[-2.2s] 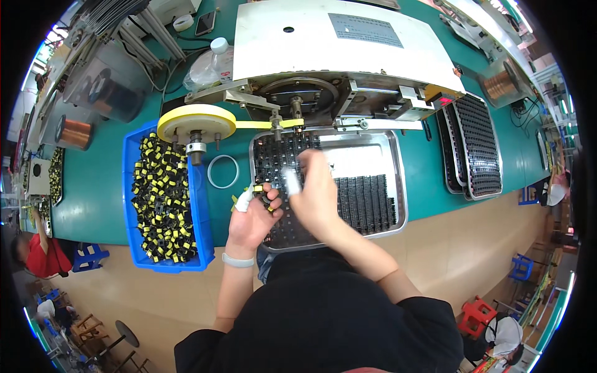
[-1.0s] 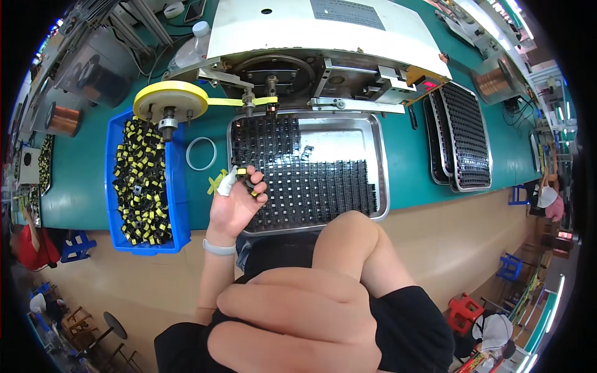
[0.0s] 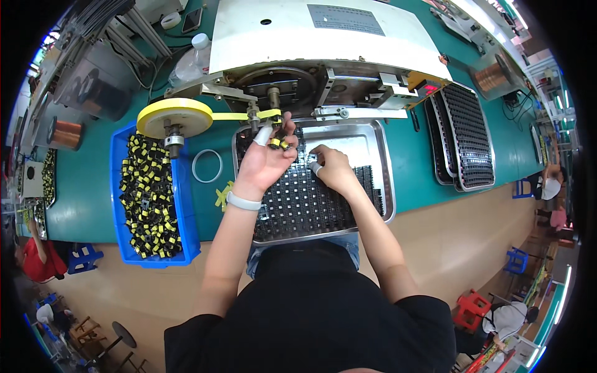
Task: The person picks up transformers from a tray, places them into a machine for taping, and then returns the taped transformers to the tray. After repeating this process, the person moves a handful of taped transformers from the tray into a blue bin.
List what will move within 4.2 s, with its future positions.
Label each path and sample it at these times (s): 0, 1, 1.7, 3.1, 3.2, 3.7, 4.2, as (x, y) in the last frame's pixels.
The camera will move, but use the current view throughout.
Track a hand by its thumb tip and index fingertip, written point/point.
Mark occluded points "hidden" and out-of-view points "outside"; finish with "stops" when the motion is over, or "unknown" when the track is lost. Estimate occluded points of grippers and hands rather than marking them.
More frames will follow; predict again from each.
handful of yellow-taped transformers: (279, 144) (249, 176) (284, 144) (262, 160) (269, 152) (280, 154) (144, 224)
small black transformer: hidden (285, 133) (277, 122) hidden hidden hidden hidden
small black transformer: hidden hidden (316, 147) (279, 125) (277, 124) hidden hidden
left hand: (269, 123)/(288, 119) (237, 167)/(253, 156) (269, 124)/(288, 121) (245, 143)/(265, 132) (252, 134)/(272, 126) (269, 136)/(286, 132) (142, 223)/(136, 211)
right hand: (315, 163)/(316, 152) (292, 142)/(292, 128) (321, 154)/(322, 147) (305, 144)/(302, 126) (305, 146)/(301, 126) (305, 144)/(310, 129) (285, 147)/(288, 129)

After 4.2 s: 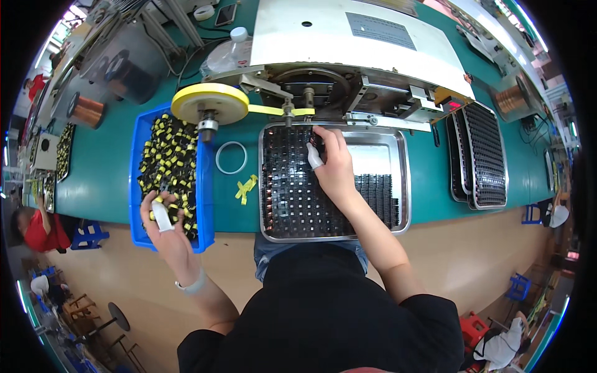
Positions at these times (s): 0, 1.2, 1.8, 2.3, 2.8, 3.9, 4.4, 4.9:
handful of yellow-taped transformers: hidden hidden hidden (281, 171) (271, 173) (302, 156) (274, 182) (267, 184)
handful of black copper-wound transformers: (318, 145) (340, 166) (342, 154) (317, 143) (317, 140) (334, 151) (313, 133) (319, 141)
left hand: (161, 205)/(157, 193) (262, 173)/(267, 162) (294, 127)/(305, 124) (269, 167)/(278, 161) (260, 171)/(268, 166) (294, 145)/(307, 145) (265, 173)/(276, 170) (257, 175)/(267, 173)
right hand: (313, 148)/(318, 130) (347, 155)/(332, 148) (334, 158)/(341, 152) (302, 142)/(315, 134) (302, 137)/(314, 127) (331, 159)/(334, 147) (307, 141)/(317, 129) (304, 143)/(316, 129)

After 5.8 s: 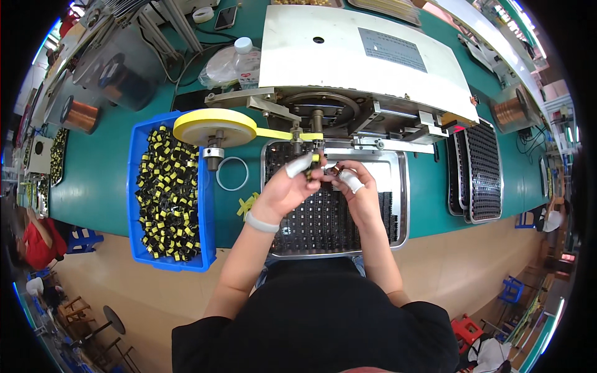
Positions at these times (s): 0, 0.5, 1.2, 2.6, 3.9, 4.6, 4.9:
handful of yellow-taped transformers: (312, 165) (274, 191) (280, 180) (267, 201) (278, 206) (270, 193) (303, 159)
handful of black copper-wound transformers: (333, 172) (318, 150) hidden hidden hidden hidden hidden
left hand: (305, 156)/(320, 153) (264, 183)/(279, 177) (268, 171)/(283, 161) (254, 185)/(267, 192) (266, 194)/(281, 182) (259, 179)/(275, 173) (288, 145)/(308, 142)
right hand: (344, 172)/(340, 163) (320, 157)/(321, 151) (339, 169)/(342, 157) (319, 157)/(321, 140) (321, 157)/(321, 151) (327, 160)/(332, 145) (327, 163)/(326, 146)

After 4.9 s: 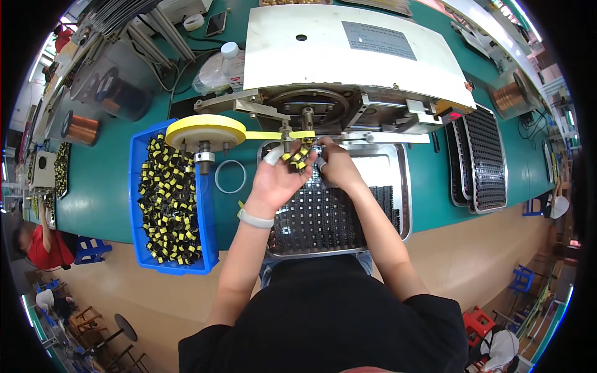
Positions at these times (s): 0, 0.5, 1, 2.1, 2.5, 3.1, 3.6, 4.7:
handful of yellow-taped transformers: (297, 158) (303, 175) (160, 214) hidden hidden hidden hidden hidden
handful of black copper-wound transformers: hidden hidden (312, 158) (316, 175) (328, 173) (310, 149) (312, 168) (312, 147)
left hand: (281, 145)/(301, 141) (296, 159)/(311, 161) (142, 210)/(145, 196) (267, 179)/(276, 168) (290, 147)/(302, 142) (268, 184)/(279, 174) (263, 182)/(277, 175) (278, 183)/(295, 177)
right hand: (323, 160)/(321, 143) (324, 162)/(330, 145) (307, 168)/(311, 149) (320, 169)/(310, 162) (329, 177)/(325, 167) (312, 159)/(310, 147) (299, 171)/(302, 154) (316, 154)/(317, 148)

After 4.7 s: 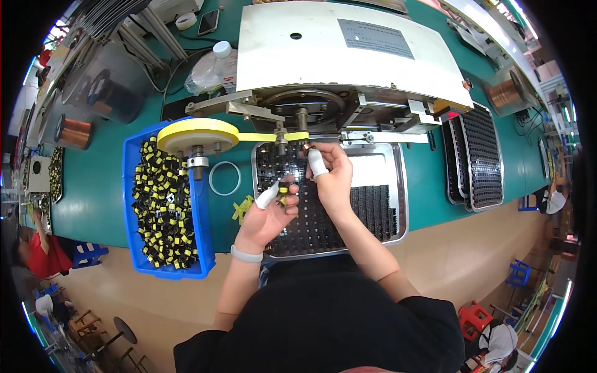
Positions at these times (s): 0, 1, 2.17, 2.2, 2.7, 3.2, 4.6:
handful of yellow-taped transformers: (283, 195) (278, 188) (267, 194) (268, 194) (270, 182) (304, 162) (264, 196)
handful of black copper-wound transformers: (307, 147) (314, 180) hidden hidden hidden hidden hidden
left hand: (273, 185)/(291, 179) (264, 175)/(284, 166) (255, 185)/(270, 182) (256, 185)/(270, 181) (264, 164)/(278, 164) (294, 144)/(310, 145) (252, 175)/(263, 177)
right hand: (312, 155)/(312, 149) (323, 171)/(309, 169) (304, 153)/(310, 143) (304, 152)/(310, 141) (319, 174)/(317, 165) (330, 167)/(326, 158) (322, 160)/(318, 149)

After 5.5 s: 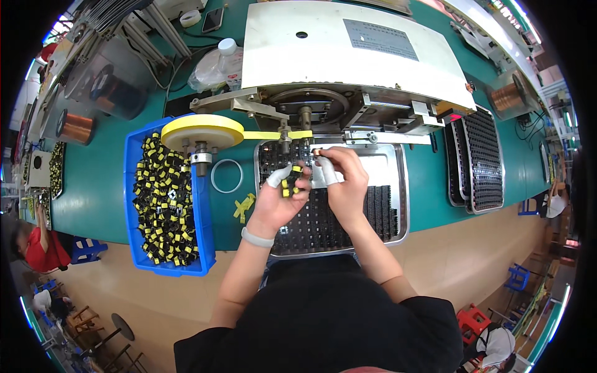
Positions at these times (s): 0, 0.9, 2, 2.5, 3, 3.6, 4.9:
handful of yellow-taped transformers: (291, 182) (259, 186) (255, 208) (154, 231) (154, 222) hidden hidden
small black transformer: (316, 153) (321, 135) hidden hidden hidden hidden hidden
left hand: (287, 168)/(301, 165) (247, 174)/(262, 163) (245, 192)/(258, 183) (141, 229)/(141, 211) (132, 227)/(133, 210) (241, 194)/(246, 174) (254, 192)/(262, 184)
right hand: (326, 162)/(326, 152) (312, 156)/(317, 142) (314, 168)/(318, 147) (308, 159)/(307, 144) (309, 154)/(308, 140) (328, 160)/(315, 151) (311, 153)/(319, 137)

